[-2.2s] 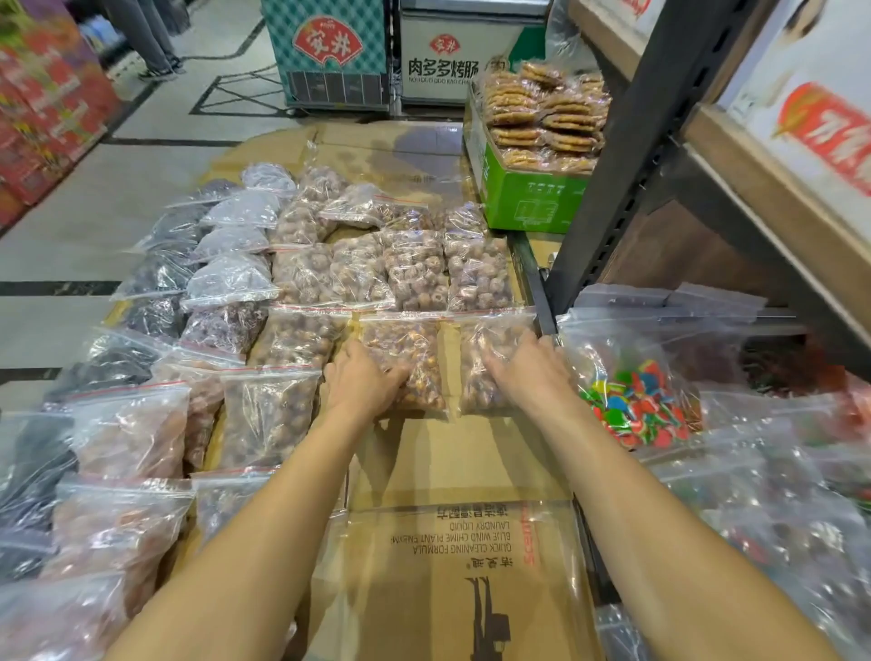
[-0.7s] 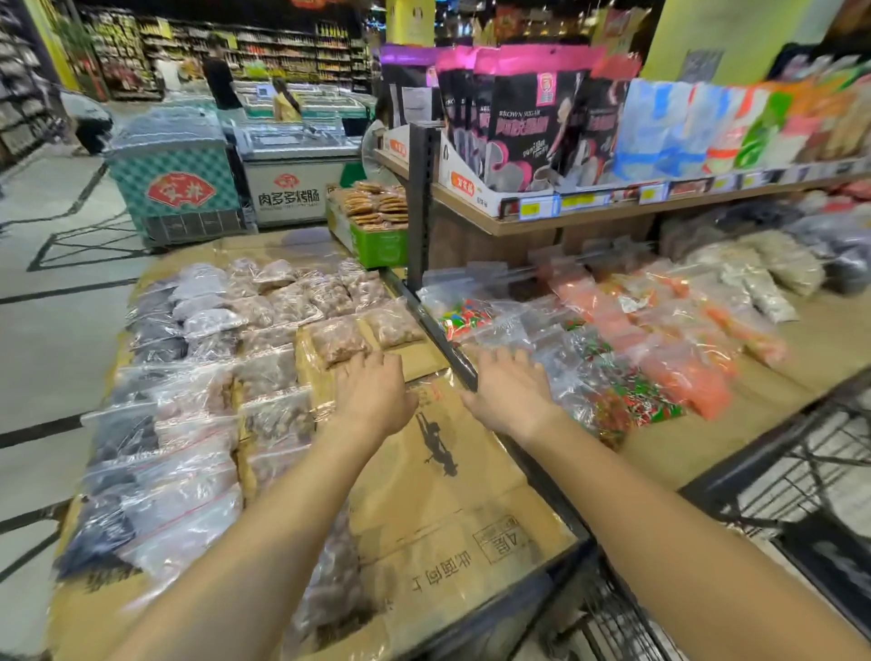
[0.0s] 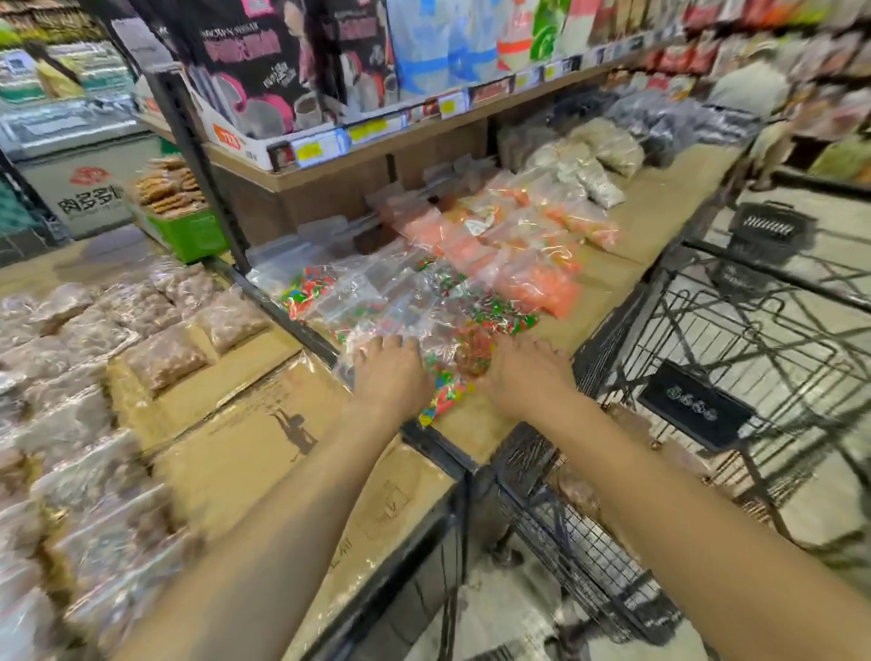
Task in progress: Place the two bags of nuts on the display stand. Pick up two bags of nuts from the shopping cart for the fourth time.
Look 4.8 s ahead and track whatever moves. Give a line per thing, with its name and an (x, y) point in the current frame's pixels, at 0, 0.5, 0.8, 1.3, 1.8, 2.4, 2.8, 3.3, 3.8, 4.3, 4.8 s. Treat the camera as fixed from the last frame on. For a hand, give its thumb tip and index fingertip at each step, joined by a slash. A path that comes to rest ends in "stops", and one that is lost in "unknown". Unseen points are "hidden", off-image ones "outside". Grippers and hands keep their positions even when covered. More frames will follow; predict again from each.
bag of orange-brown nuts: hidden (583, 483) (583, 483) (583, 483) (583, 483) (583, 483) (580, 486) (580, 486) (581, 480) (611, 444) (646, 370)
bag of pale round nuts: hidden (628, 517) (628, 517) (628, 517) (628, 517) (628, 517) (630, 517) (630, 516) (629, 513) (672, 485) (730, 412)
left hand: (430, 374)/(409, 344) (572, 364)/(549, 338) (616, 368)/(593, 343) (632, 398)/(621, 376) (630, 434)/(618, 424) (600, 481)/(595, 474) (593, 484)/(564, 467) (595, 486)/(571, 474) (590, 483)/(578, 473) (633, 439)/(608, 435) (668, 370)/(645, 362)
right hand: (482, 376)/(505, 341) (622, 362)/(643, 340) (656, 370)/(677, 353) (665, 392)/(690, 389) (660, 449)/(686, 448) (636, 495)/(652, 502) (623, 503)/(654, 535) (618, 499)/(645, 523) (617, 505)/(629, 512) (660, 484)/(670, 495) (715, 408)/(733, 406)

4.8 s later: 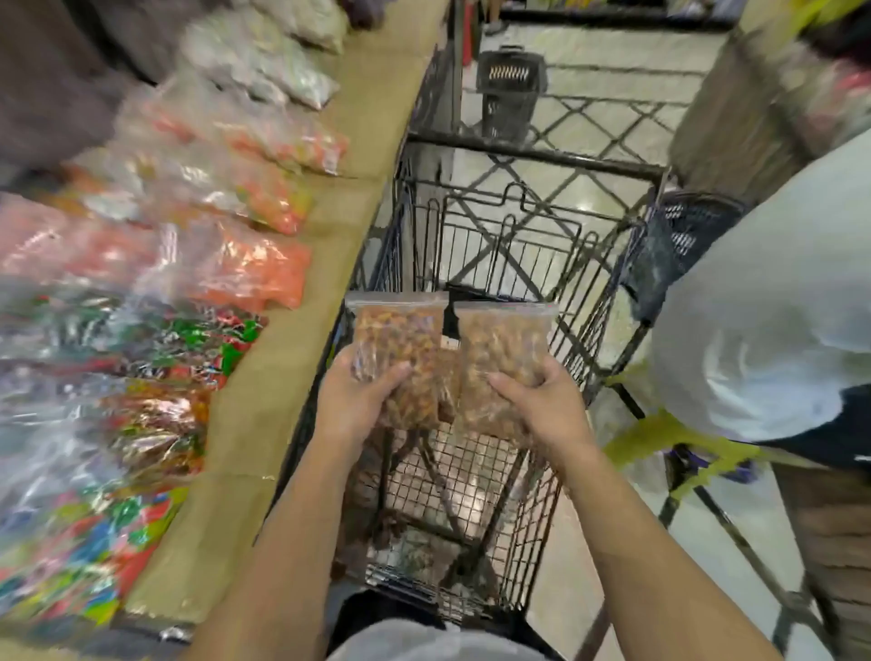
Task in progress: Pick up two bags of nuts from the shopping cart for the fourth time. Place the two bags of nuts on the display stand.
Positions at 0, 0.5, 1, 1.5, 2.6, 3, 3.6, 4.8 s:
bag of orange-brown nuts: (397, 360) (323, 399) outside outside outside outside outside outside
bag of pale round nuts: (501, 368) (481, 366) (271, 417) outside outside outside outside outside
left hand: (414, 361)/(390, 352) (346, 403)/(286, 369) outside unknown
right hand: (483, 378)/(503, 358) (466, 382)/(481, 330) (211, 493)/(255, 400) outside outside outside outside outside

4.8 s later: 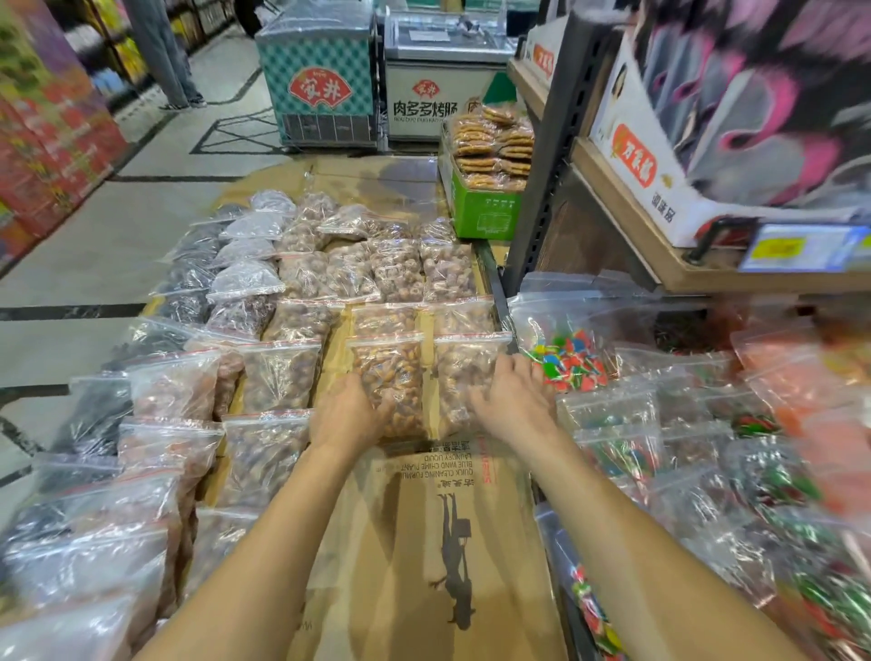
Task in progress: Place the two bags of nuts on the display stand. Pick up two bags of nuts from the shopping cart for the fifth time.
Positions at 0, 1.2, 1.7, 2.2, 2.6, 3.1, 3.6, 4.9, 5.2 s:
left hand: (393, 395)/(362, 387) (467, 620)/(461, 529) outside outside outside outside outside outside outside
right hand: (466, 384)/(502, 355) outside/(620, 625) outside outside outside outside outside outside outside

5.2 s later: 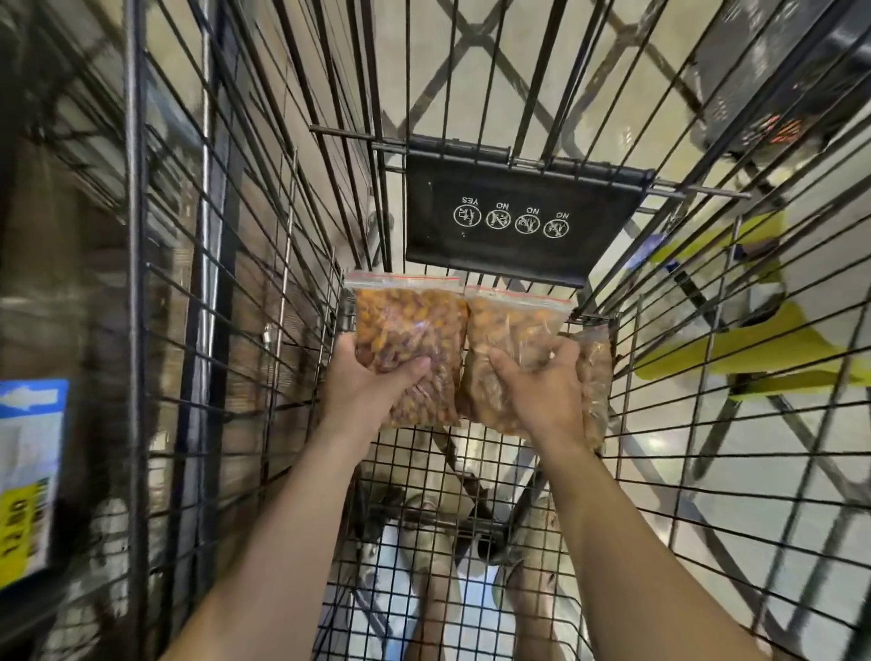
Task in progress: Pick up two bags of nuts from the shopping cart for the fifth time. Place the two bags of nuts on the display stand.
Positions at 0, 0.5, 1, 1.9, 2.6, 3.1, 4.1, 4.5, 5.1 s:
bag of orange-brown nuts: (407, 349) (381, 399) outside hidden hidden hidden hidden hidden hidden
bag of pale round nuts: (513, 357) (546, 412) outside hidden hidden hidden hidden hidden hidden
left hand: (430, 363)/(383, 338) (400, 418)/(331, 382) unknown
right hand: (496, 351)/(540, 346) (533, 405)/(575, 388) unknown

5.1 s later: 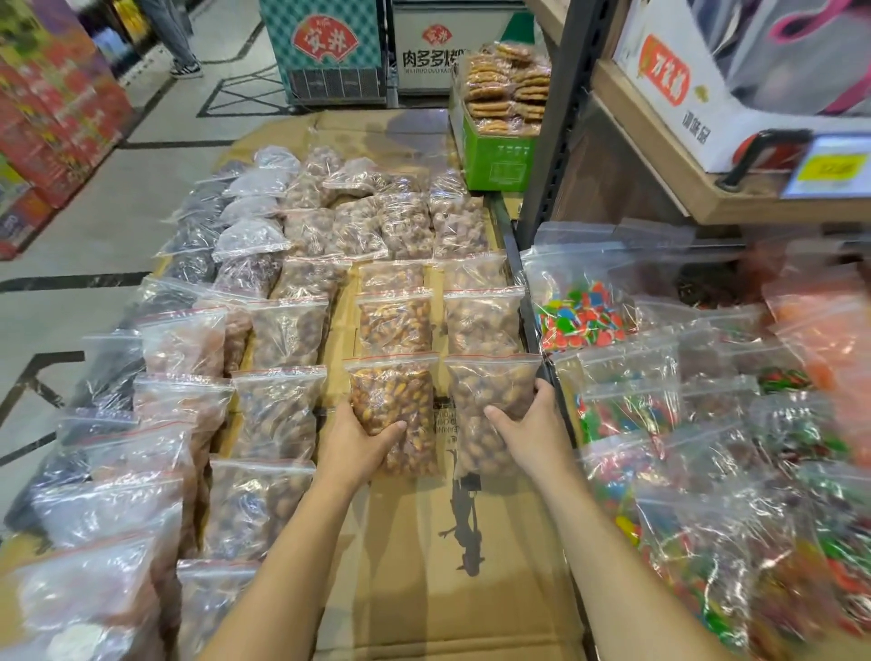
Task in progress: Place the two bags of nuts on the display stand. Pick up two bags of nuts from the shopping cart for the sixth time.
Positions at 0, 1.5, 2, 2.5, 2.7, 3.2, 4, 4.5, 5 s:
left hand: (406, 423)/(362, 400) outside/(508, 574) outside outside outside outside outside outside outside
right hand: (487, 406)/(532, 379) outside/(673, 660) outside outside outside outside outside outside outside

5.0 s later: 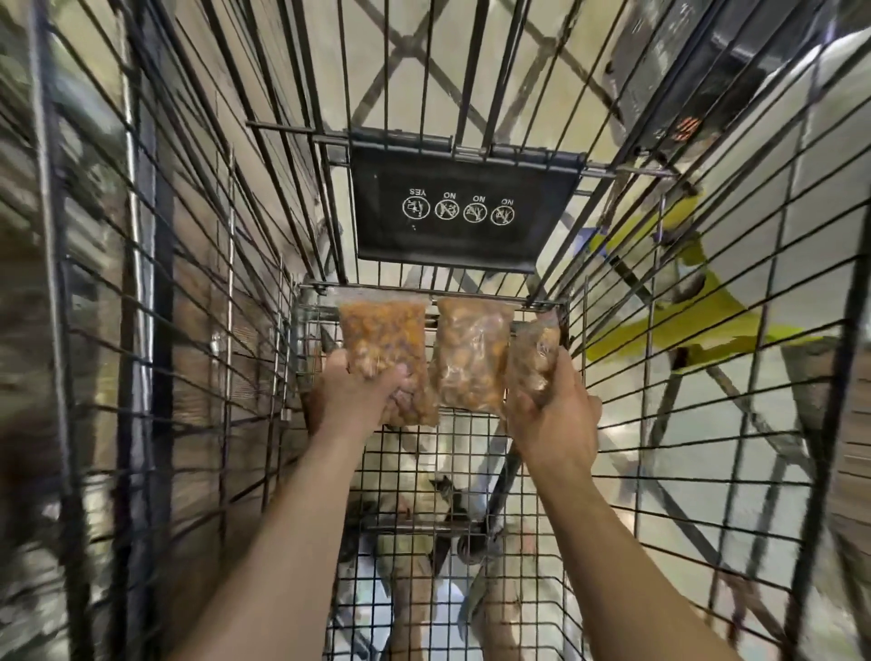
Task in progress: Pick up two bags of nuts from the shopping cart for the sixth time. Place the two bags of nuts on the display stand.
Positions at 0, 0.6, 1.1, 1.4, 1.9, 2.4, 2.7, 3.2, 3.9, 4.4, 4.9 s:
bag of orange-brown nuts: (385, 357) (359, 452) hidden hidden hidden hidden hidden hidden hidden hidden hidden
bag of brown round nuts: (533, 361) (560, 427) hidden hidden hidden hidden hidden hidden hidden hidden hidden
left hand: (402, 374)/(376, 361) (382, 485)/(328, 442) unknown
right hand: (514, 391)/(549, 347) (565, 465)/(584, 382) unknown

